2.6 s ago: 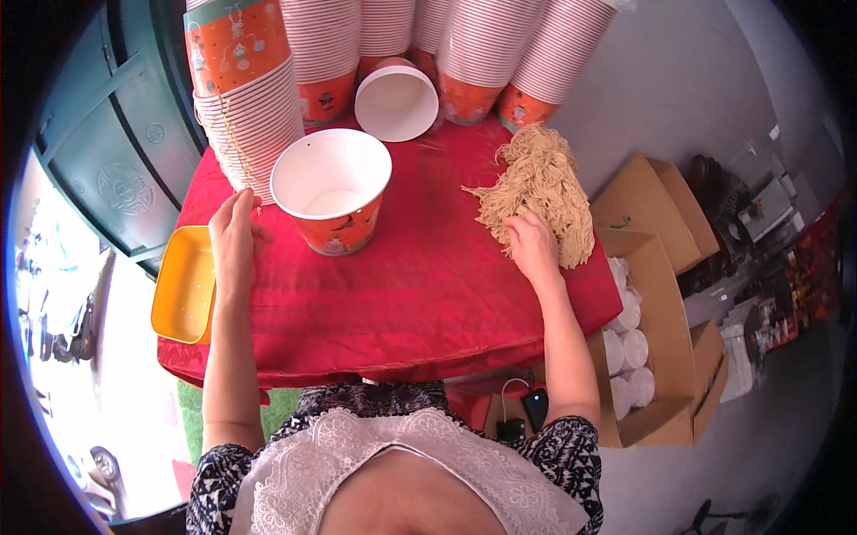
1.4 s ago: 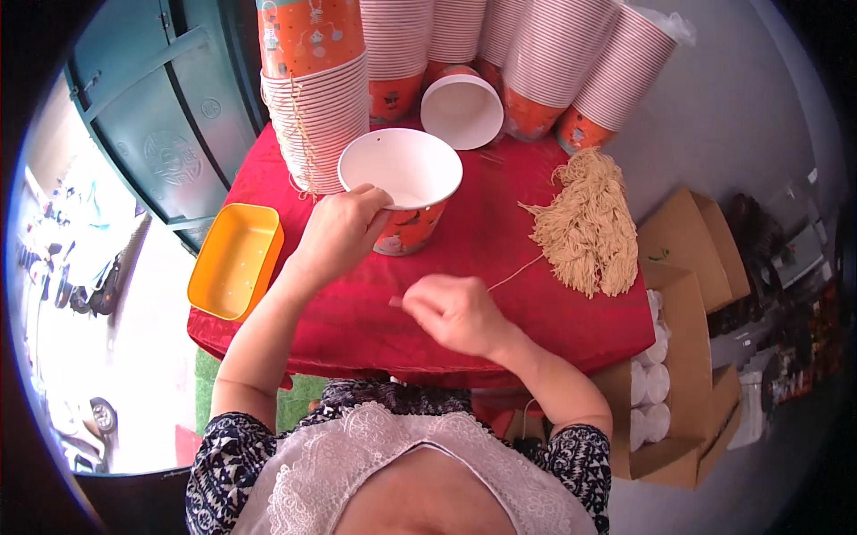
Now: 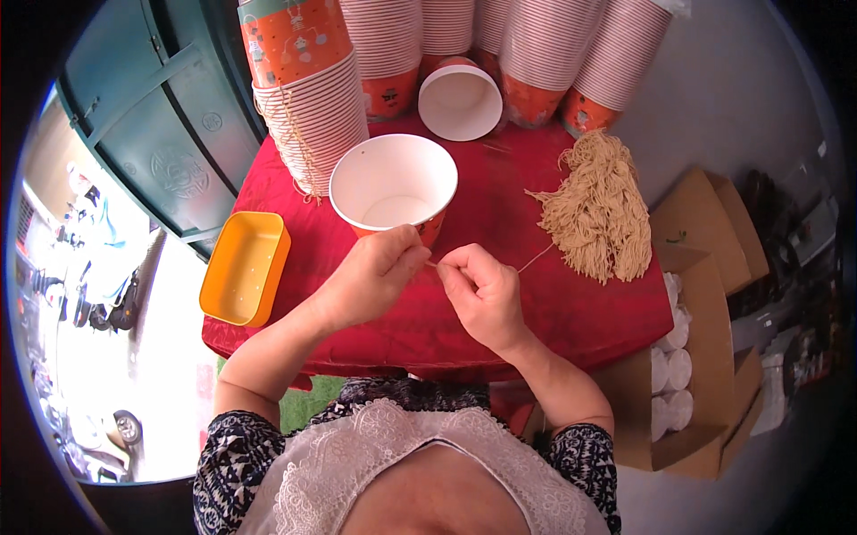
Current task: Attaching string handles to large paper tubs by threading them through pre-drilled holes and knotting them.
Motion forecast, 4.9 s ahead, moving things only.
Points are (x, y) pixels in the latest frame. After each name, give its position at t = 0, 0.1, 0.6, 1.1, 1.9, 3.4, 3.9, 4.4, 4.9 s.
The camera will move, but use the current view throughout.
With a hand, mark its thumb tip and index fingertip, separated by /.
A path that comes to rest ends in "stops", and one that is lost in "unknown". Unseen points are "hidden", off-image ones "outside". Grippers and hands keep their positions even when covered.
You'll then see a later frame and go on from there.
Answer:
beige string: (525, 266) (530, 262) (519, 271) (515, 272) (488, 279) (530, 264) (512, 242) (517, 248) (471, 292)
left hand: (423, 253)/(414, 261) (411, 238)/(402, 245) (411, 196)/(421, 196) (417, 213)/(431, 211) (431, 232)/(427, 234) (431, 231)/(429, 239) (434, 246)/(433, 242) stops
right hand: (443, 266)/(448, 268) (450, 257)/(456, 262) (446, 235)/(455, 241) (442, 232)/(451, 237) (452, 215)/(451, 246) (439, 229)/(452, 237) (450, 244)/(456, 247) (441, 267)/(454, 268) (445, 233)/(440, 221)

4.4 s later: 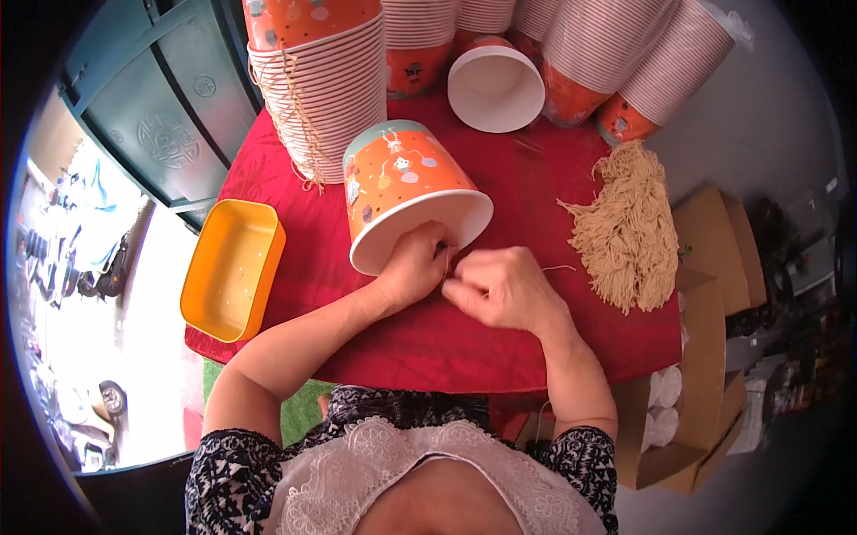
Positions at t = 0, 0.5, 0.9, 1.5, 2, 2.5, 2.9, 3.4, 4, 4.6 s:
beige string: (546, 269) (488, 307) (486, 307) (486, 310) (486, 310) (486, 310) (485, 310) (487, 311) (485, 309) (478, 307)
left hand: (452, 250)/(450, 244) (449, 253)/(451, 249) (451, 246)/(449, 247) (449, 240)/(446, 243) (446, 250)/(445, 246) (445, 248)/(451, 241) (437, 242)/(441, 232) (440, 240)/(437, 229) (433, 241)/(431, 236) (432, 236)/(426, 231)
right hand: (461, 284)/(476, 286) (465, 239)/(462, 225) (462, 238)/(462, 229) (464, 245)/(464, 244) (470, 237)/(469, 232) (463, 235)/(457, 222) (463, 235)/(455, 219) (463, 231)/(452, 213) (456, 242)/(461, 238) (461, 258)/(469, 261)

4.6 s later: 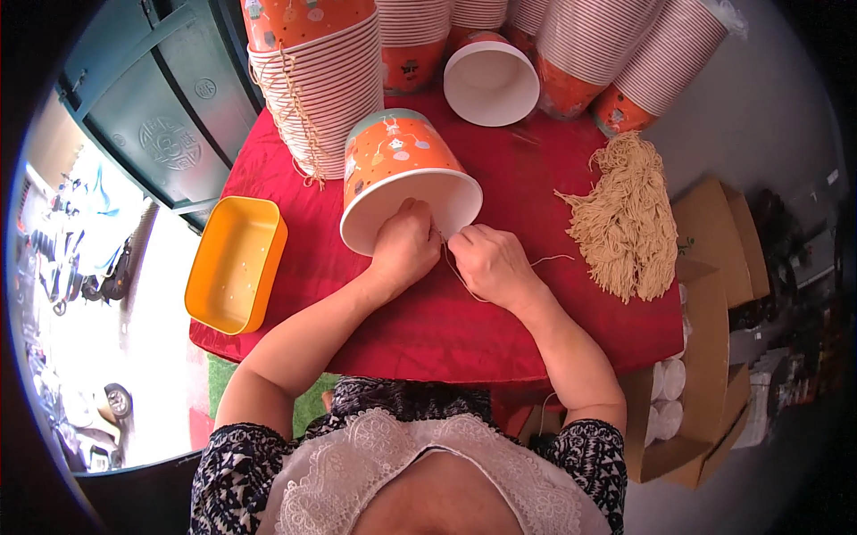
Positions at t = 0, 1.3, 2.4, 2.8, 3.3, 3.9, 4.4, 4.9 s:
beige string: (477, 298) (473, 284) (480, 285) (484, 264) (516, 267) stops
left hand: (430, 229)/(424, 224) (440, 235)/(438, 230) stops
right hand: (459, 250)/(466, 253) (460, 241)/(461, 238) (457, 232)/(462, 235) (498, 223)/(499, 217) (451, 247)/(456, 247) (451, 240)/(458, 243) (450, 237)/(454, 227) (448, 243)/(453, 237)

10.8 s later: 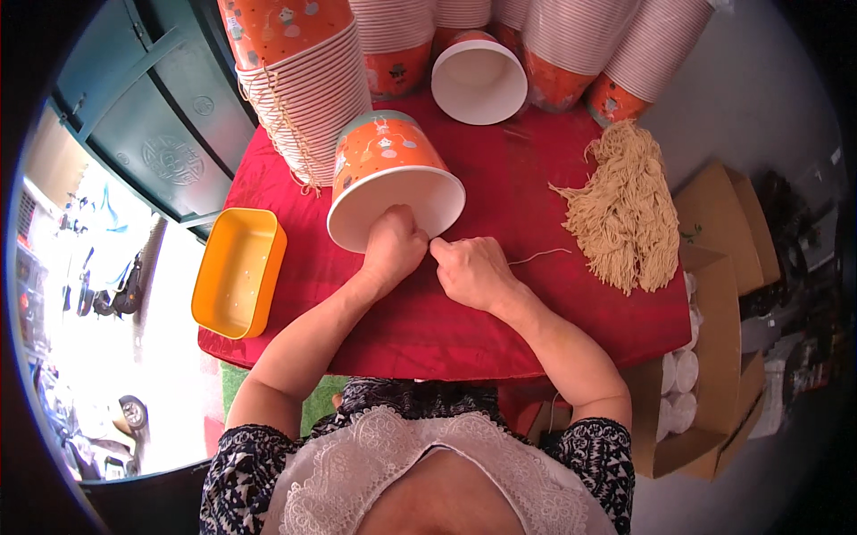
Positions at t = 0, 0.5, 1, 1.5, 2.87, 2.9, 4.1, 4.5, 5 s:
orange patterned paper tub: (392, 179) (396, 177) (404, 178) (390, 288) (368, 243) (368, 245) (368, 245) (373, 247) (376, 243)
beige string: (516, 262) (532, 256) (485, 259) (492, 270) (439, 282) (440, 279) (429, 288) (408, 275) (401, 273)
left hand: (416, 229)/(412, 230) (421, 230)/(417, 232) (386, 309)/(380, 302) (371, 347)/(372, 203) (389, 304)/(299, 259) (381, 308)/(294, 266) (421, 325)/(413, 323) (345, 251)/(333, 258) (330, 249)/(319, 251)
right hand: (443, 259)/(447, 260) (451, 224)/(466, 233) (478, 191)/(479, 200) (464, 202)/(465, 199) (559, 308)/(520, 335) (556, 306)/(519, 332) (435, 339)/(439, 340) (408, 341)/(421, 354) (398, 325)/(409, 336)

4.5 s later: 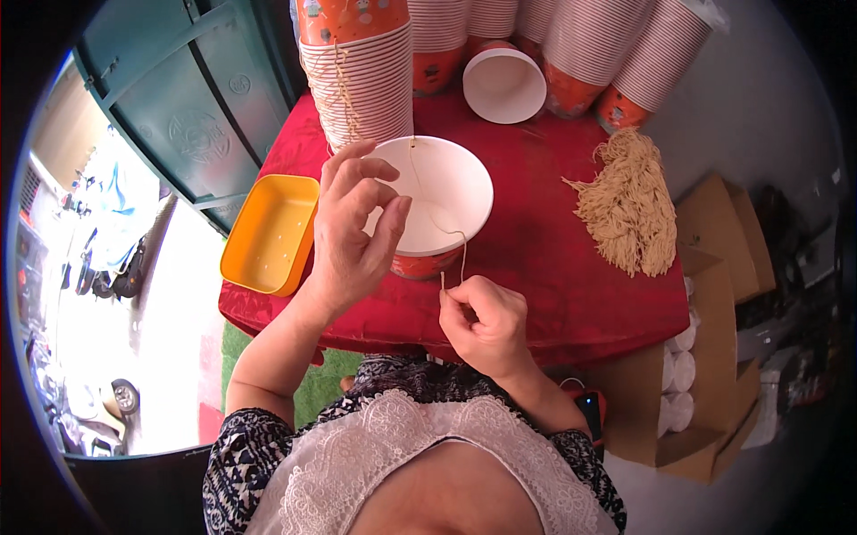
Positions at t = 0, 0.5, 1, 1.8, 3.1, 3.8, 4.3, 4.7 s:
orange patterned paper tub: (422, 206) (423, 205) (422, 206) (420, 206) (440, 169) (422, 165) stops
beige string: (453, 231) (442, 233) (445, 233) (449, 237) (448, 187) (437, 196) (443, 207) (436, 238)
left hand: (403, 201)/(394, 205) (386, 202)/(377, 202) (419, 227)/(423, 225) (424, 255)/(417, 252) (447, 226)/(442, 220) (455, 212)/(451, 215) stops
right hand: (447, 294)/(461, 304) (436, 282)/(447, 290) (435, 271)/(447, 277) (465, 265)/(478, 245) (487, 214)/(483, 214) (474, 207)/(472, 205) (488, 194)/(484, 185) (435, 267)/(423, 257)

